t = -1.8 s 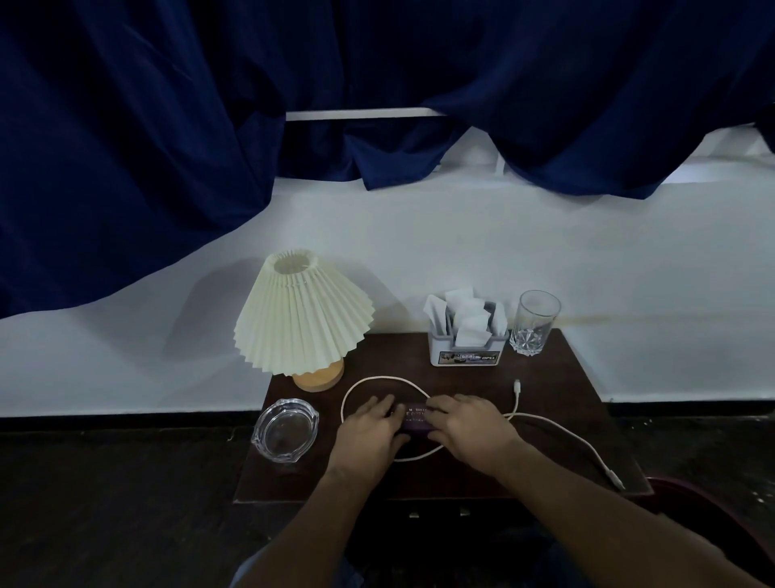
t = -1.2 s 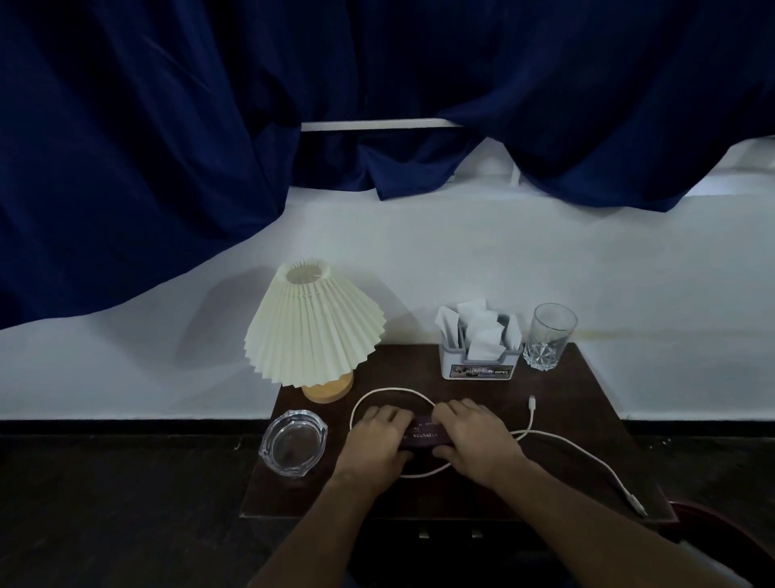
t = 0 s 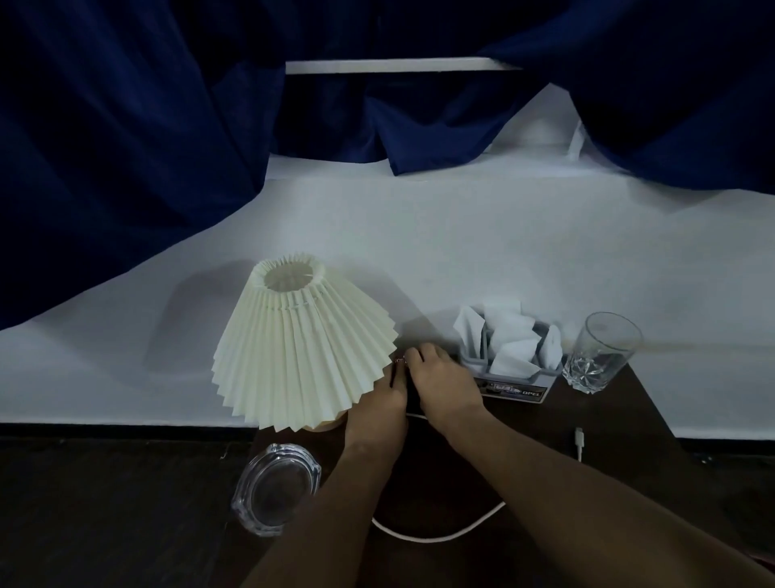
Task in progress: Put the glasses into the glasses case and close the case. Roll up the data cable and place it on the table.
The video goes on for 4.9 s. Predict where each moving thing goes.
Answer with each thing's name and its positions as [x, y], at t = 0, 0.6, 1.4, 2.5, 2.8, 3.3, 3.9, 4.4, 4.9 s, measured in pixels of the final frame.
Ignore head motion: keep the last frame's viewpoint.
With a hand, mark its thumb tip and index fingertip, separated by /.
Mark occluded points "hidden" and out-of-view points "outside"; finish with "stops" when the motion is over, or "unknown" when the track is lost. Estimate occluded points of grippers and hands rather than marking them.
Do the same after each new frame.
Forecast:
white data cable: [434, 539] [434, 539] [460, 491] outside outside outside hidden outside hidden
left hand: [391, 399]/[396, 353] [397, 468]/[405, 422] [525, 522]/[505, 478] [659, 289]/[542, 232] unknown
right hand: [432, 390]/[415, 363] [450, 425]/[446, 416] [609, 495]/[598, 488] outside [722, 234]/outside [737, 301]/[744, 352] [664, 407]/[751, 499] outside outside

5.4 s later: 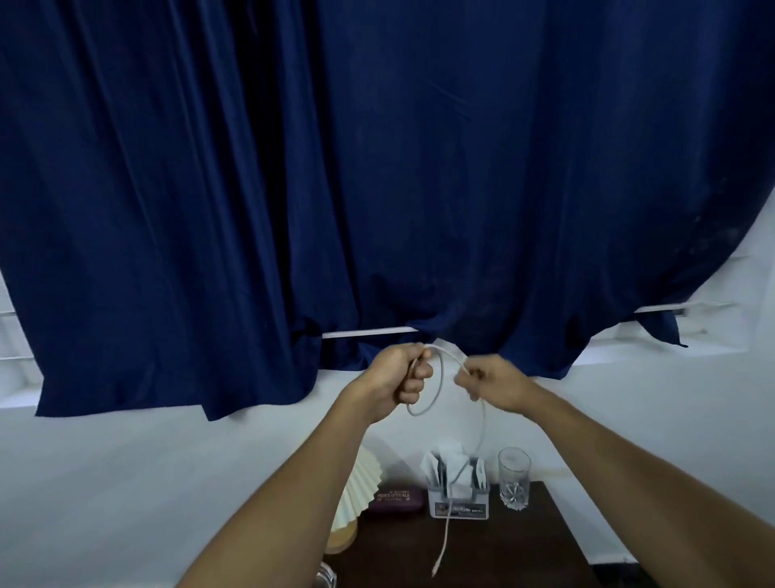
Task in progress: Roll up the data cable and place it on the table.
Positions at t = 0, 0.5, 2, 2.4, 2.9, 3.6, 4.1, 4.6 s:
white data cable: [442, 382] [404, 382] [415, 394] [421, 409] [445, 416] [417, 430] [428, 428] [416, 428]
left hand: [418, 348]/[424, 357] [400, 329]/[414, 336] [414, 363]/[423, 383] [418, 381]/[428, 400] [438, 375]/[439, 379] [418, 380]/[412, 407] [432, 378]/[435, 399] [423, 378]/[413, 380]
right hand: [456, 378]/[469, 392] [421, 459]/[448, 478] [417, 423]/[437, 436] [432, 380]/[433, 385] [443, 378]/[445, 389] [429, 420]/[437, 401] [448, 376]/[450, 387] [429, 397]/[426, 400]

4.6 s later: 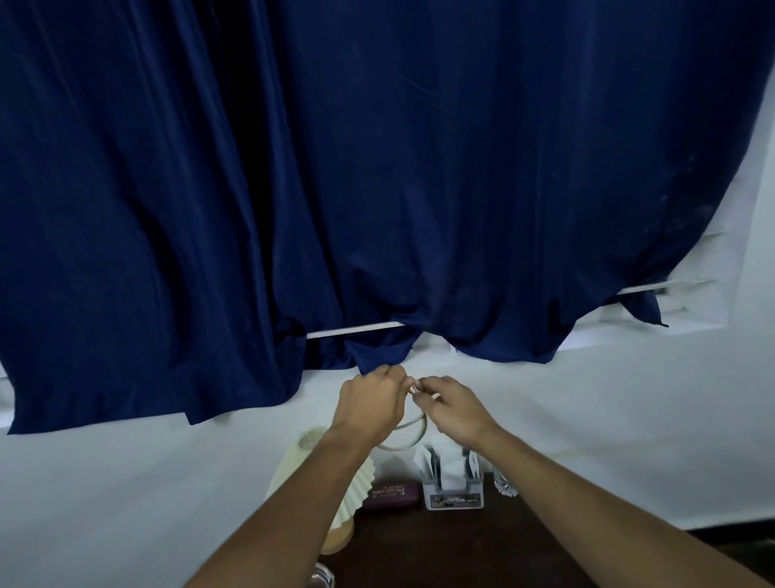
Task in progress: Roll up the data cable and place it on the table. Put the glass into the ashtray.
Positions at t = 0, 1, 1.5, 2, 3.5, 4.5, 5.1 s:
white data cable: [403, 424] [414, 548] [399, 543] [399, 541] [396, 532] stops
clear glass ashtray: [321, 577] [321, 577] [321, 577] [321, 577] [321, 577] [321, 577] outside
left hand: [408, 373]/[398, 376] [403, 519]/[408, 511] [388, 519]/[391, 510] [391, 520]/[384, 507] [355, 535]/[350, 533] [343, 556]/[336, 555] outside
right hand: [415, 392]/[412, 395] [413, 516]/[417, 515] [400, 515]/[405, 506] [400, 557]/[412, 522] [390, 525]/[396, 530] [403, 559]/[406, 570] [323, 574]/[335, 579]

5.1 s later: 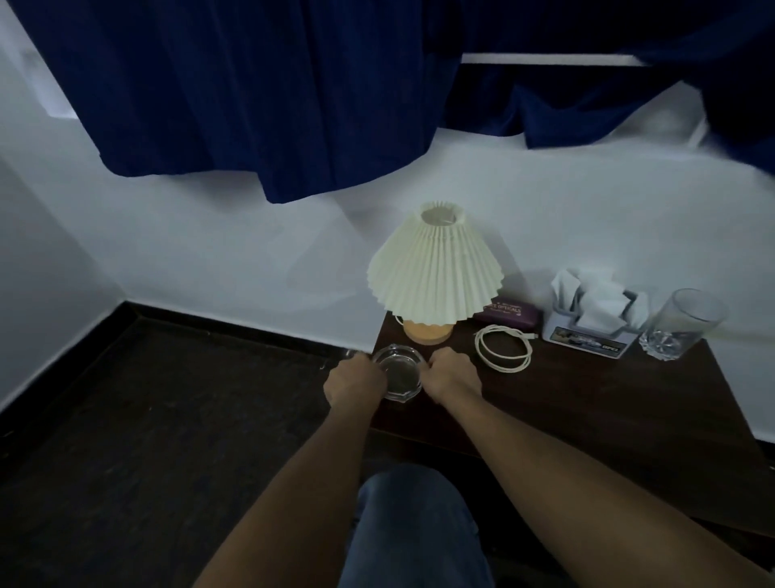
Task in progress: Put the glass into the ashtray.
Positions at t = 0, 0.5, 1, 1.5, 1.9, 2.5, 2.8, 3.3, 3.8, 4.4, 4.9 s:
clear glass ashtray: [398, 372] [435, 365] [624, 377] [657, 387] [661, 387] [661, 389] [661, 389] [661, 389] [661, 389] [661, 389] [668, 387]
clear drinking glass: [679, 325] [679, 325] [679, 325] [679, 325] [679, 325] [685, 322] [684, 321] [717, 316] [701, 354] [704, 363] [683, 366]
left hand: [371, 367]/[362, 365] [409, 351]/[401, 354] [604, 355]/[588, 357] [643, 366]/[624, 368] [658, 356]/[630, 357] [712, 320]/[677, 304] [727, 322]/[685, 309] [767, 323]/[715, 312] [746, 359]/[708, 335] [737, 379]/[701, 340] [657, 364]/[646, 382]
right hand: [419, 360]/[429, 368] [464, 362]/[468, 367] [676, 382]/[671, 392] [707, 395]/[710, 410] [708, 372]/[722, 393] [700, 333]/[724, 327] [708, 332]/[707, 318] [729, 333]/[744, 321] [707, 364]/[714, 344] [689, 378]/[710, 348] [720, 386]/[714, 397]

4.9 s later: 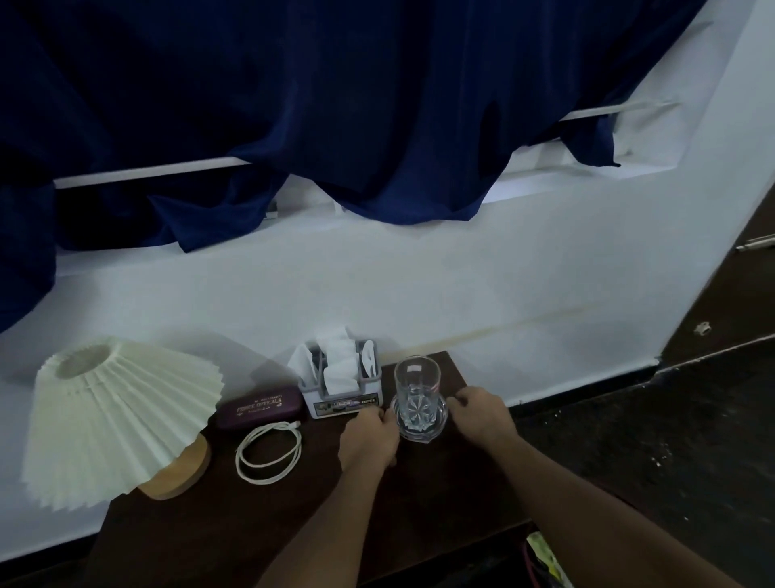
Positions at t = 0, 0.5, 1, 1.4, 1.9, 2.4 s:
clear glass ashtray: [420, 416] [423, 398] [424, 375] stops
clear drinking glass: [418, 394] [423, 373] [426, 353] stops
left hand: [392, 406]/[394, 425] [397, 397]/[401, 411] [403, 375]/[402, 386] [384, 391]/[386, 403] [295, 376]/[308, 388] [303, 384]/[314, 391]
right hand: [449, 397]/[454, 407] [445, 385]/[448, 402] [449, 362]/[452, 381] [470, 369]/[468, 387] [382, 362]/[376, 386] [392, 371]/[382, 388]

